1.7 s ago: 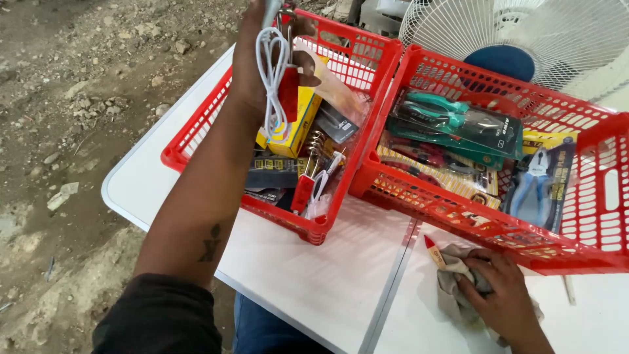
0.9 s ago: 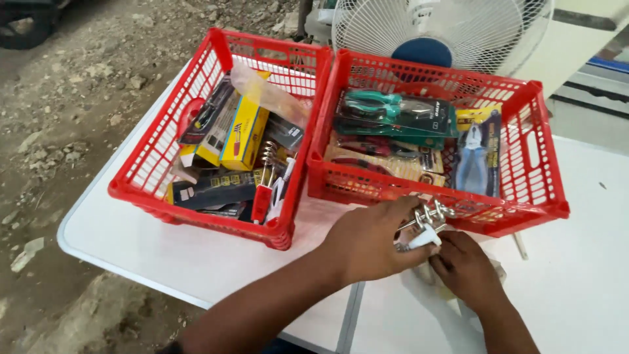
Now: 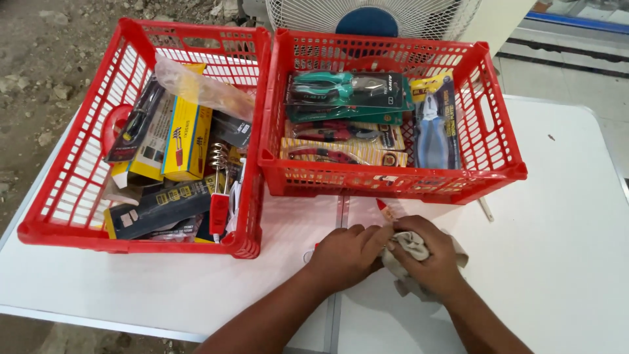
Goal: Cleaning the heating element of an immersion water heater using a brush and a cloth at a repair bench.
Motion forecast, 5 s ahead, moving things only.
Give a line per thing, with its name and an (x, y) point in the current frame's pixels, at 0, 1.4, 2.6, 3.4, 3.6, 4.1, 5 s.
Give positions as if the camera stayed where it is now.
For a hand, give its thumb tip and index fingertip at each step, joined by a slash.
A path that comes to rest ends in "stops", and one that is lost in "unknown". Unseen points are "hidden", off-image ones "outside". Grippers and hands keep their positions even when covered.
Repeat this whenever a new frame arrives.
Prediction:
red-handled immersion heater with white cord: hidden (378, 234) (367, 224) (362, 220) (361, 221) (366, 225) (370, 234)
grey-beige cleaning cloth: (411, 252) (426, 244) (425, 227) (446, 231) (475, 224) (451, 246) (407, 240)
left hand: (389, 255)/(389, 228) (364, 245)/(360, 225) (353, 233)/(354, 228) (345, 227)/(344, 230) (345, 229)/(341, 234) (351, 232)/(351, 230) (365, 257)/(375, 226)
right hand: (390, 244)/(395, 227) (452, 201)/(442, 190) (428, 228)/(437, 205) (456, 233)/(460, 210) (534, 227)/(524, 198) (461, 235)/(454, 208) (409, 254)/(410, 237)

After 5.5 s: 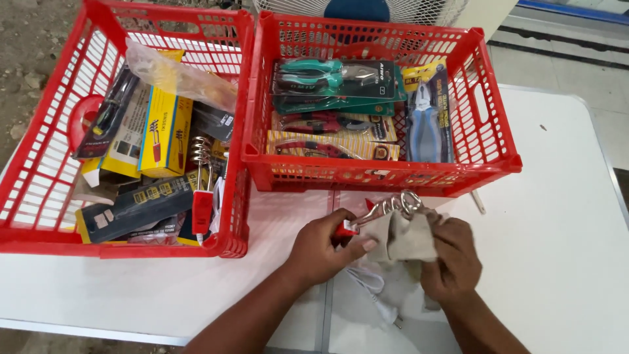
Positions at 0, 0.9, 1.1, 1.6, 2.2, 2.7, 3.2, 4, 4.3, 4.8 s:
red-handled immersion heater with white cord: (362, 220) (340, 202) (341, 202) (346, 212) (346, 240) (359, 255) (369, 250) (344, 207) (345, 202) (353, 216)
grey-beige cleaning cloth: (403, 240) (388, 223) (390, 231) (396, 242) (397, 228) (391, 228) (400, 223) (442, 222) (443, 227) (422, 235)
wooden paintbrush with red tip: (371, 206) (397, 257) (402, 267) (430, 264) (434, 254) (404, 236) hidden hidden (509, 233) (456, 232)
left hand: (372, 244)/(363, 227) (349, 227)/(349, 213) (348, 226)/(333, 228) (345, 228)/(339, 207) (331, 214)/(339, 218) (354, 232)/(353, 228) (354, 235)/(381, 223) (335, 215)/(346, 194) (336, 209)/(342, 190) (338, 219)/(347, 204)
right hand: (427, 251)/(424, 241) (390, 260)/(410, 244) (406, 278)/(410, 273) (441, 275)/(431, 269) (447, 261)/(432, 251) (410, 245)/(400, 235) (400, 259)/(381, 240) (486, 236)/(479, 225) (502, 228)/(511, 221) (469, 227)/(463, 223)

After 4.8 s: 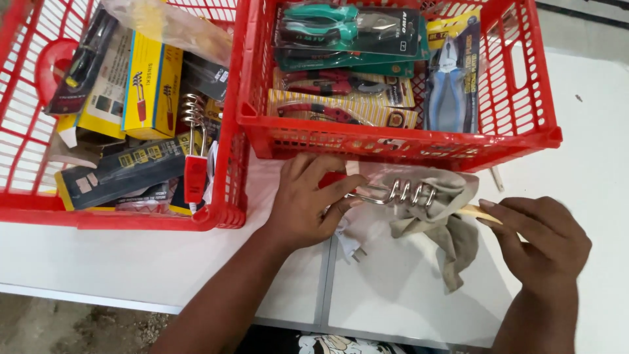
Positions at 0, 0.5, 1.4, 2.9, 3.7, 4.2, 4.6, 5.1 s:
red-handled immersion heater with white cord: (366, 193) (366, 202) (362, 185) (334, 212) (337, 205) (338, 203) (339, 198) (346, 184)
grey-beige cleaning cloth: (442, 216) (429, 213) (429, 213) (403, 203) (426, 215) (436, 217) (440, 204) (445, 214)
wooden paintbrush with red tip: (482, 215) (462, 221) (455, 197) (409, 247) (475, 223) (508, 220) (539, 217) (588, 212)
left hand: (349, 196)/(360, 180) (349, 199)/(361, 190) (341, 185)/(356, 169) (318, 190)/(323, 185) (339, 214)/(338, 209) (345, 214)/(347, 205) (344, 209)/(351, 192) (329, 195)/(354, 181)
right hand: (494, 209)/(489, 205) (468, 229)/(465, 215) (489, 218)/(488, 181) (392, 262)/(410, 239) (470, 227)/(465, 213) (477, 217)/(467, 212) (513, 208)/(503, 170) (582, 209)/(584, 183)

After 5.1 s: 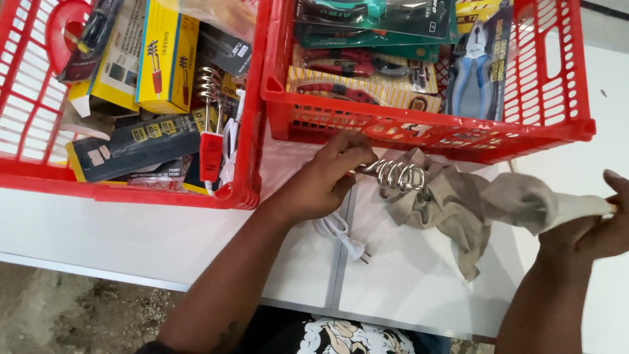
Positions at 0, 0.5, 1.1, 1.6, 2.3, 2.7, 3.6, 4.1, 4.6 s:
red-handled immersion heater with white cord: (366, 169) (372, 202) (368, 209) (386, 214) (367, 166) (383, 199) (367, 182) (366, 181) (377, 196)
grey-beige cleaning cloth: (467, 205) (448, 201) (445, 227) stops
wooden paintbrush with red tip: (611, 208) (572, 210) (452, 203) (451, 210) (389, 294) (505, 226) (504, 180) (490, 182) (531, 189)
left hand: (346, 180)/(374, 167) (354, 188)/(381, 199) (352, 193)/(375, 206) (374, 193)/(390, 199) (359, 171)/(369, 160) (399, 232)/(394, 180) (383, 195)/(381, 185) (381, 194)/(380, 187) (383, 204)/(392, 185)
right hand: (605, 205)/(611, 179) (611, 181)/(594, 189) (462, 179)/(445, 184) (453, 198)/(439, 201) (381, 282)/(368, 251) (471, 223)/(445, 198) (514, 176)/(504, 177) (476, 188)/(493, 176) (513, 186)/(531, 190)

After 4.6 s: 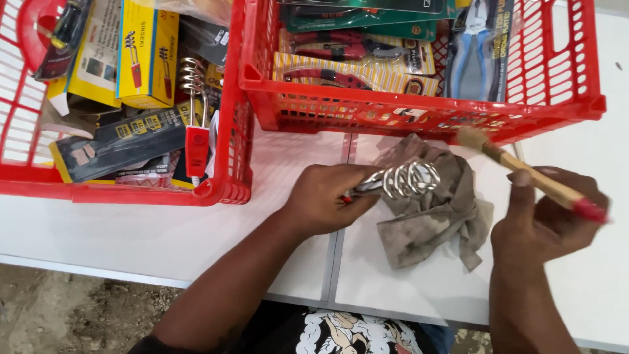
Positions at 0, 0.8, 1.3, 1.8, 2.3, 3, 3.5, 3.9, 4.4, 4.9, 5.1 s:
red-handled immersion heater with white cord: (368, 187) (378, 205) (375, 200) (380, 199) (395, 208) (378, 196) (379, 186) (380, 187) (343, 151) (355, 153) (359, 157)
wooden paintbrush with red tip: (531, 174) (462, 193) (456, 183) (473, 181) (465, 170) (457, 183) (458, 177) (451, 178) (495, 167) (487, 165) (482, 166)
left hand: (374, 195)/(383, 175) (380, 211)/(389, 193) (384, 213)/(388, 195) (393, 214)/(396, 192) (405, 227)/(413, 200) (394, 211)/(397, 191) (393, 198)/(382, 189) (395, 196)/(390, 181) (366, 164)/(355, 154) (344, 155)/(354, 177) (353, 155)/(355, 179)
right hand: (512, 172)/(531, 176) (461, 202)/(469, 194) (448, 197)/(464, 174) (464, 188)/(483, 170) (463, 177)/(472, 162) (445, 192)/(458, 177) (436, 195)/(440, 181) (427, 199)/(435, 168) (461, 186)/(475, 174) (462, 185)/(467, 171) (458, 186)/(459, 171)

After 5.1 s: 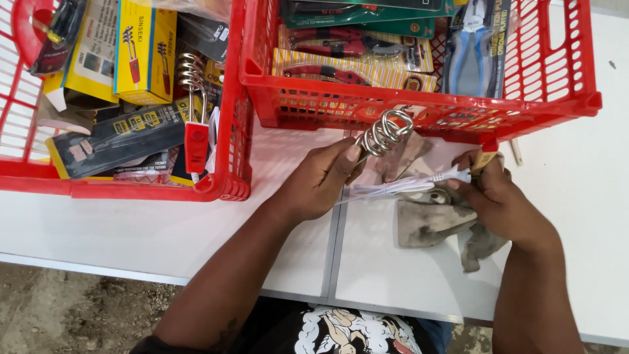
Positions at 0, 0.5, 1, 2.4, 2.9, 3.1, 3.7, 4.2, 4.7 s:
red-handled immersion heater with white cord: (360, 153) (369, 161) (374, 159) (384, 173) (379, 167) (376, 166) stops
grey-beige cleaning cloth: (437, 212) (434, 210) (478, 192) (445, 208) stops
wooden paintbrush with red tip: (481, 163) (450, 170) (422, 179) (495, 202) (486, 201) (481, 202) (471, 202) (458, 186) (485, 195)
left hand: (356, 150)/(357, 175) (365, 158)/(360, 183) (370, 156)/(379, 177) (380, 169)/(392, 160) (374, 166)/(387, 156) (374, 164)/(387, 157) (370, 173)/(382, 152) (368, 176)/(374, 165) (365, 172)/(375, 158)
right hand: (457, 183)/(458, 168) (441, 185)/(439, 152) (409, 188)/(417, 162) (472, 195)/(483, 185) (468, 190)/(474, 188) (467, 190)/(468, 189) (454, 191)/(459, 185) (443, 183)/(450, 177) (469, 186)/(465, 182)

